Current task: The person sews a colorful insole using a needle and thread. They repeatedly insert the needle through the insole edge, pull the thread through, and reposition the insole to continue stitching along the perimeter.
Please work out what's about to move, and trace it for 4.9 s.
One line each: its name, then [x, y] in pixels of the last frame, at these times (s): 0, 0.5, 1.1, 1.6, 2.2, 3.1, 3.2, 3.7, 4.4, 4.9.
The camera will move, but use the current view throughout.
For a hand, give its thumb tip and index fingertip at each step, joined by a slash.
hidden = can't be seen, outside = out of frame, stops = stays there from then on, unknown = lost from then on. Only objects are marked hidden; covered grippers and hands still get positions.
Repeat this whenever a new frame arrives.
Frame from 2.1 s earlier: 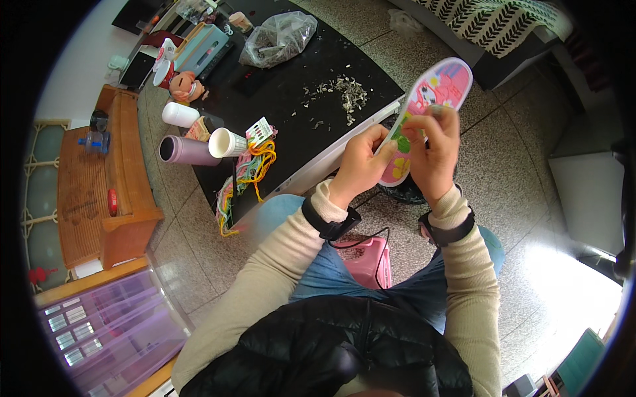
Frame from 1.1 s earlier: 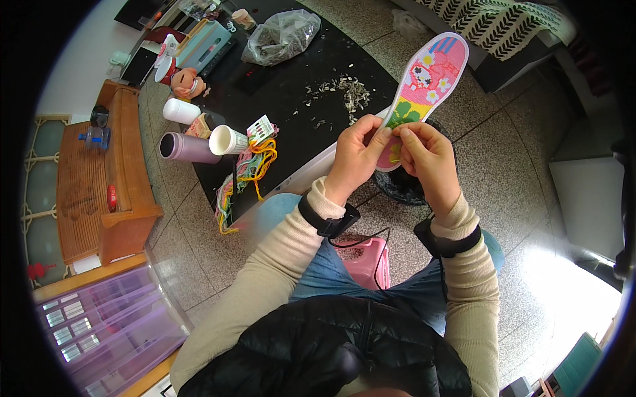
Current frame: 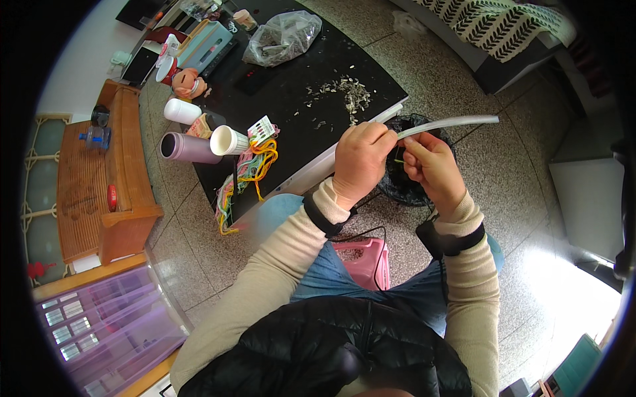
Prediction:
colorful embroidered insole: [437, 124] [447, 149] [361, 83] [369, 89] [371, 90] [412, 110] [415, 110] [414, 101] [416, 91] [423, 97]
needle with green thread: [400, 150] [405, 139] [410, 124] [391, 124] [390, 124] [404, 126] [406, 126] [402, 130] [395, 130] [396, 133]
left hand: [388, 144]/[395, 137] [393, 136]/[396, 137] [374, 127]/[378, 141] [373, 127]/[381, 147] [372, 126]/[382, 149] [389, 134]/[388, 142] [393, 137]/[392, 142] [388, 130]/[386, 134] [386, 127]/[386, 128] [386, 129]/[384, 126]
right hand: [406, 137]/[399, 141] [420, 138]/[411, 131] [451, 115]/[447, 116] [405, 137]/[399, 126] [405, 140]/[397, 128] [449, 119]/[455, 116] [420, 130]/[424, 124] [428, 124]/[423, 129] [401, 129]/[394, 134] [403, 131]/[396, 136]

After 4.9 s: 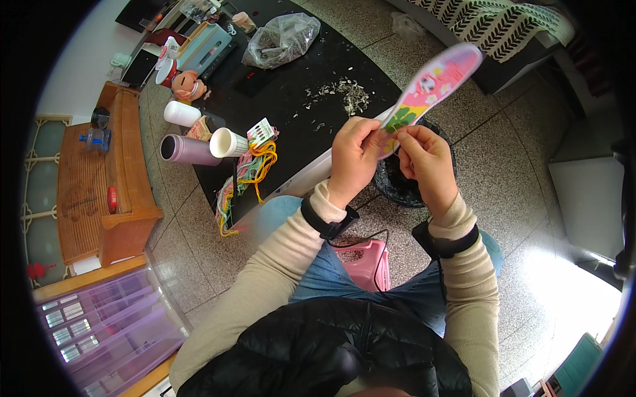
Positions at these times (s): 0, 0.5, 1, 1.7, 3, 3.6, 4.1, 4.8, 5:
colorful embroidered insole: [421, 98] [442, 121] [425, 130] [363, 90] [429, 119] [411, 123] [417, 118] [405, 89] [406, 88]
left hand: [384, 131]/[383, 127] [386, 133]/[387, 131] [392, 140]/[398, 147] [370, 126]/[376, 147] [390, 136]/[394, 148] [402, 144]/[399, 149] [403, 144]/[398, 152] [385, 128]/[382, 128] [384, 129]/[382, 129]
right hand: [401, 132]/[394, 137] [423, 133]/[418, 129] [437, 124]/[429, 119] [403, 138]/[396, 128] [405, 143]/[404, 126] [413, 139]/[413, 134] [418, 129]/[417, 130] [421, 124]/[415, 125] [406, 130]/[398, 134]

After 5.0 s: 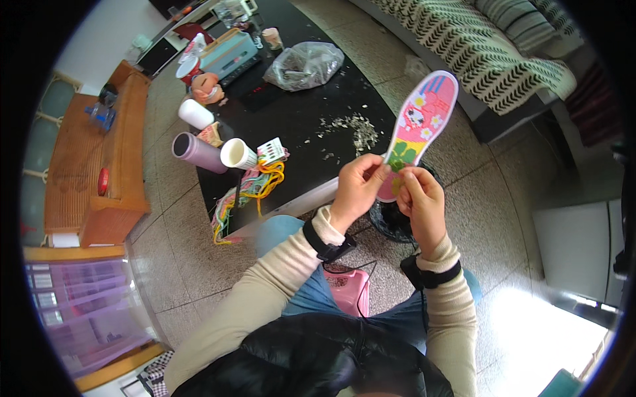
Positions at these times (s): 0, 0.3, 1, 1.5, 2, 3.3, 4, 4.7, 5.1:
colorful embroidered insole: [414, 134] [415, 137] [418, 139] [430, 174] [436, 179] [382, 138] [385, 138] [410, 143] [418, 160]
left hand: [389, 168]/[388, 167] [389, 166]/[388, 166] [391, 171]/[389, 167] [388, 178]/[392, 172] [395, 171]/[395, 170] [376, 164]/[386, 186] [375, 163]/[389, 187] [387, 170]/[393, 185] [389, 173]/[389, 178]
right hand: [409, 171]/[402, 173] [406, 172]/[398, 176] [404, 172]/[396, 177] [405, 179]/[400, 183] [424, 177]/[417, 176] [403, 183]/[400, 173] [404, 183]/[398, 173] [407, 183]/[402, 175] [430, 168]/[433, 159]

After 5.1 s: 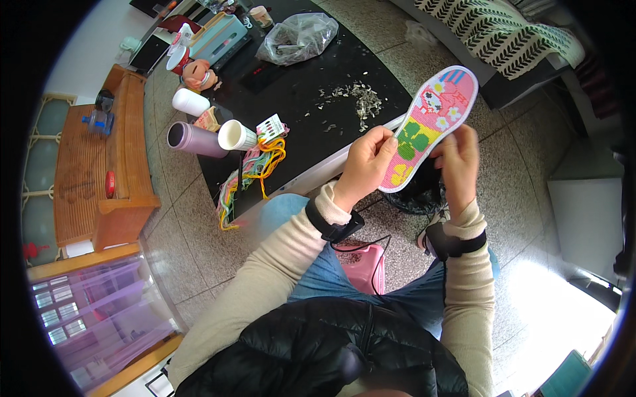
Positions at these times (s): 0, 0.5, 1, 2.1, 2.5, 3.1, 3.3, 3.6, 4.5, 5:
colorful embroidered insole: [426, 126] [435, 122] [413, 101] [445, 119] [445, 118] [398, 100] [383, 98] [381, 101] [385, 103] [418, 115]
left hand: [396, 141]/[397, 147] [405, 150]/[404, 153] [389, 132]/[387, 132] [396, 138]/[395, 134] [397, 138]/[396, 138] [391, 136]/[395, 149] [386, 133]/[389, 153] [384, 129]/[392, 154] [380, 130]/[398, 154] [396, 139]/[404, 148]
right hand: [441, 134]/[443, 125] [415, 147]/[417, 142] [427, 138]/[422, 142] [411, 144]/[405, 149] [426, 140]/[419, 137] [454, 128]/[446, 136] [457, 127]/[446, 134] [412, 146]/[408, 138] [412, 153]/[405, 142] [416, 151]/[412, 139]

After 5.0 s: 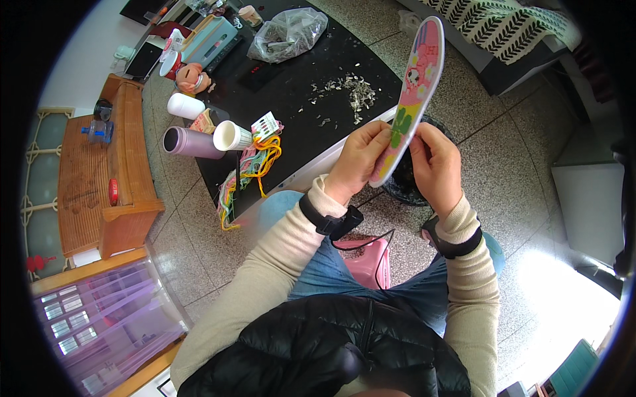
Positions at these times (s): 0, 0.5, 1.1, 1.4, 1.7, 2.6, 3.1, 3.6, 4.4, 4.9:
colorful embroidered insole: [411, 103] [416, 106] [413, 101] [399, 86] [403, 84] [438, 105] [445, 123] [379, 87] [375, 89] [406, 93]
needle with green thread: hidden hidden [408, 133] [403, 133] [396, 130] [398, 143] [404, 136] [411, 128] [387, 129] [402, 130]
left hand: [390, 129]/[399, 138] [390, 131]/[388, 137] [395, 132]/[394, 135] [386, 123]/[385, 123] [387, 124]/[385, 123] [385, 128]/[389, 124] [399, 141]/[399, 139] [378, 125]/[385, 139] [375, 124]/[384, 147] [387, 129]/[395, 140]
right hand: [411, 141]/[406, 129] [433, 126]/[437, 121] [426, 126]/[422, 127] [425, 126]/[420, 129] [404, 131]/[397, 133] [407, 134]/[400, 139] [414, 137]/[407, 124] [456, 112]/[448, 117] [403, 144]/[396, 132] [410, 141]/[404, 128]

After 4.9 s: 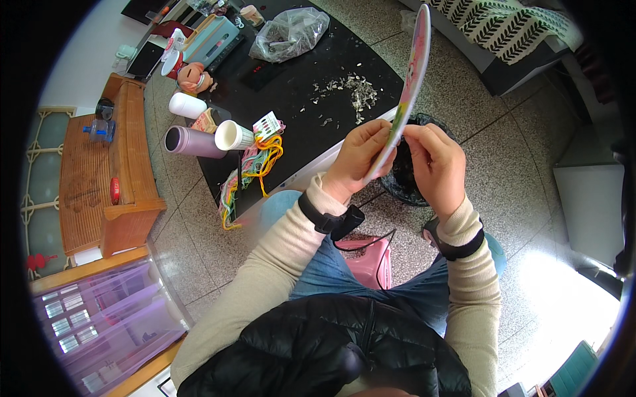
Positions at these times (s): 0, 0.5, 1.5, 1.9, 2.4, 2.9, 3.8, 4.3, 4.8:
colorful embroidered insole: [408, 93] [419, 109] [416, 95] [418, 93] [424, 95] [446, 116] [373, 87] stops
left hand: [389, 130]/[397, 140] [394, 134]/[392, 137] [391, 127]/[387, 128] [392, 127]/[386, 128] [392, 129]/[387, 128] [392, 130]/[389, 128] [378, 123]/[383, 143] [376, 122]/[381, 146] [374, 125]/[380, 150]
right hand: [412, 142]/[406, 128] [420, 134]/[423, 127] [406, 132]/[398, 136] [405, 133]/[398, 139] [407, 133]/[400, 142] [425, 130]/[418, 130] [430, 130]/[426, 135] [437, 126]/[431, 129] [401, 147]/[397, 135]

